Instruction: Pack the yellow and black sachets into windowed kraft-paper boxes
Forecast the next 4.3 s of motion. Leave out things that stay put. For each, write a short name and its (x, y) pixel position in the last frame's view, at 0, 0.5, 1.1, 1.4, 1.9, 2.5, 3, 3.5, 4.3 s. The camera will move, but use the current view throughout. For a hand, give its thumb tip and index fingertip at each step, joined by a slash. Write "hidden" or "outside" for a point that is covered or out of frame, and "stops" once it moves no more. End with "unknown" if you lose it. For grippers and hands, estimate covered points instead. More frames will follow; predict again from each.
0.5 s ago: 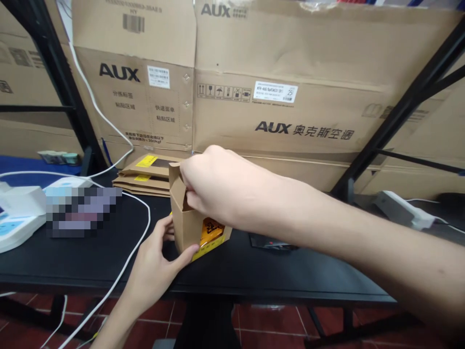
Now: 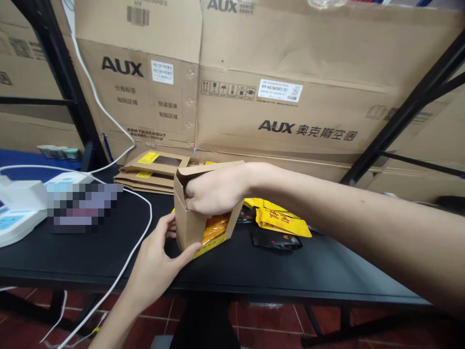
windowed kraft box with yellow label: (205, 218) (207, 211) (203, 212) (203, 210) (195, 209) stops
orange-yellow sachet: (241, 170) (241, 170) (238, 172) (255, 175) (268, 179) (268, 182) stops
right hand: (197, 207)/(207, 220) (235, 142)/(227, 154) (252, 175)/(247, 170) (265, 167)/(264, 170) (277, 178)/(286, 163) (278, 177)/(277, 172) stops

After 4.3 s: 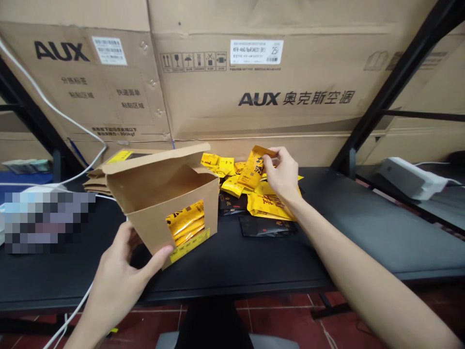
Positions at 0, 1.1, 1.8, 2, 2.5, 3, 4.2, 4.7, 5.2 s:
windowed kraft box with yellow label: (173, 206) (179, 213) (180, 213) (181, 215) (185, 207) (174, 209) (167, 210) stops
orange-yellow sachet: (255, 167) (136, 173) (163, 198) hidden hidden hidden hidden hidden hidden
orange-yellow sachet: (240, 165) (240, 165) (240, 165) (240, 165) (240, 165) (251, 156) (271, 172) stops
right hand: (265, 157)/(264, 154) (152, 148)/(141, 148) (186, 188)/(182, 204) unknown

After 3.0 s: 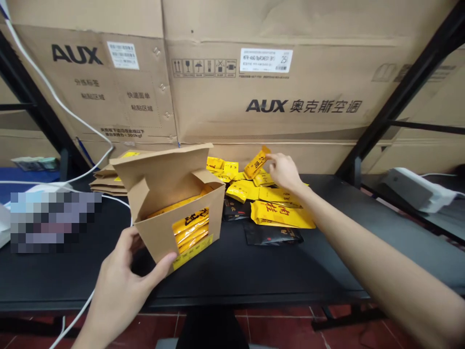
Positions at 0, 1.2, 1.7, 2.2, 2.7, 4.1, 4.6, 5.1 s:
windowed kraft box with yellow label: (180, 213) (173, 214) (172, 213) (174, 213) (178, 212) (182, 224) (189, 218) (189, 219)
orange-yellow sachet: (257, 162) (275, 179) (274, 181) (273, 183) (275, 180) (157, 203) (186, 184) (180, 182)
left hand: (173, 247)/(153, 231) (172, 246)/(151, 230) (171, 247)/(152, 230) (172, 247)/(153, 231) (175, 247)/(155, 230) (178, 244)/(163, 231) (178, 246)/(164, 224) (179, 246)/(166, 224)
right hand: (272, 165)/(264, 158) (278, 160)/(271, 150) (274, 158)/(265, 152) (271, 155)/(261, 152) (268, 165)/(266, 163) (124, 217)/(160, 216) (189, 179)/(179, 181) (183, 196)/(167, 191)

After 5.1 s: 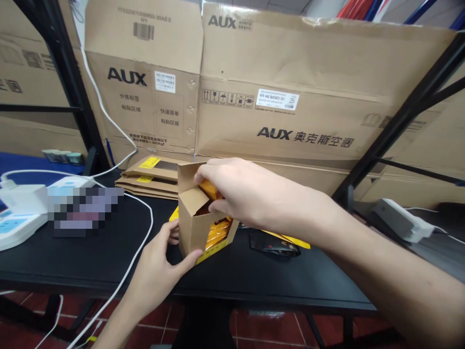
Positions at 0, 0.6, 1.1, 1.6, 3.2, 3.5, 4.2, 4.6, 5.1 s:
windowed kraft box with yellow label: (205, 221) (203, 222) (218, 218) (225, 222) (329, 195) (302, 195) stops
windowed kraft box with yellow label: (154, 166) (154, 166) (154, 166) (154, 166) (160, 167) (159, 171) (184, 154) (240, 177) (244, 175)
left hand: (197, 243)/(184, 223) (197, 244)/(181, 225) (182, 230)/(156, 196) (189, 205)/(163, 194) (190, 178)/(187, 168) (178, 185)/(182, 178) (205, 177)/(211, 172) (241, 209)/(254, 202) (223, 186)/(216, 176)
right hand: (214, 200)/(202, 194) (173, 197)/(200, 219) (220, 176)/(211, 183) (216, 190)/(208, 189) (346, 185)/(345, 191) (314, 193)/(313, 198) (254, 182)/(247, 181) (260, 189)/(256, 183) (264, 186)/(261, 181)

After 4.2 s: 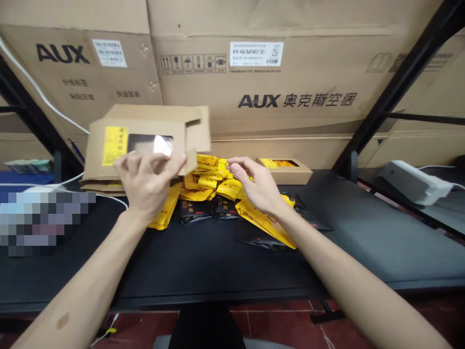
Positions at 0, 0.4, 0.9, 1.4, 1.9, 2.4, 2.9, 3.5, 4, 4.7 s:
windowed kraft box with yellow label: (145, 142) (217, 160) (222, 157) (213, 152) (208, 146) (215, 151) (225, 148) (216, 168) stops
left hand: (174, 166)/(182, 159) (222, 197)/(234, 188) (194, 174)/(190, 163) (186, 170)/(176, 164) (186, 167)/(177, 162) (188, 165)/(192, 164) (186, 164)/(194, 169) (184, 168)/(191, 159) (192, 180)/(190, 152) (199, 178)/(200, 161)
right hand: (230, 163)/(226, 163) (239, 171)/(239, 164) (246, 166)/(246, 161) (237, 170)/(238, 165) (245, 164)/(247, 164) (241, 168)/(240, 161) (242, 167)/(238, 164) (245, 162)/(243, 164) (242, 177)/(240, 155) (229, 198)/(235, 179)

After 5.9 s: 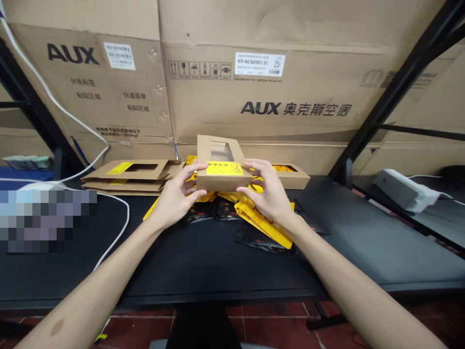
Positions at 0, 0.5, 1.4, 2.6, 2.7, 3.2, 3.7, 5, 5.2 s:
windowed kraft box with yellow label: (221, 163) (203, 158) (195, 151) (182, 206) (182, 207) (183, 207) (186, 210) (186, 215) (184, 219)
yellow sachet: hidden hidden hidden (245, 176) (245, 176) (239, 188) (243, 173) (184, 133) (162, 184)
left hand: (210, 192)/(207, 168) (193, 168)/(184, 160) (182, 160)/(176, 158) (174, 239)/(162, 214) (173, 239)/(161, 214) (173, 241)/(162, 217) (175, 242)/(163, 217) (174, 246)/(161, 220) (175, 245)/(161, 222)
right hand: (238, 188)/(239, 168) (231, 195)/(223, 186) (232, 196)/(226, 192) (262, 177)/(256, 169) (262, 177)/(252, 175) (232, 196)/(235, 180) (252, 168)/(245, 176) (196, 133)/(206, 128) (146, 170)/(158, 176)

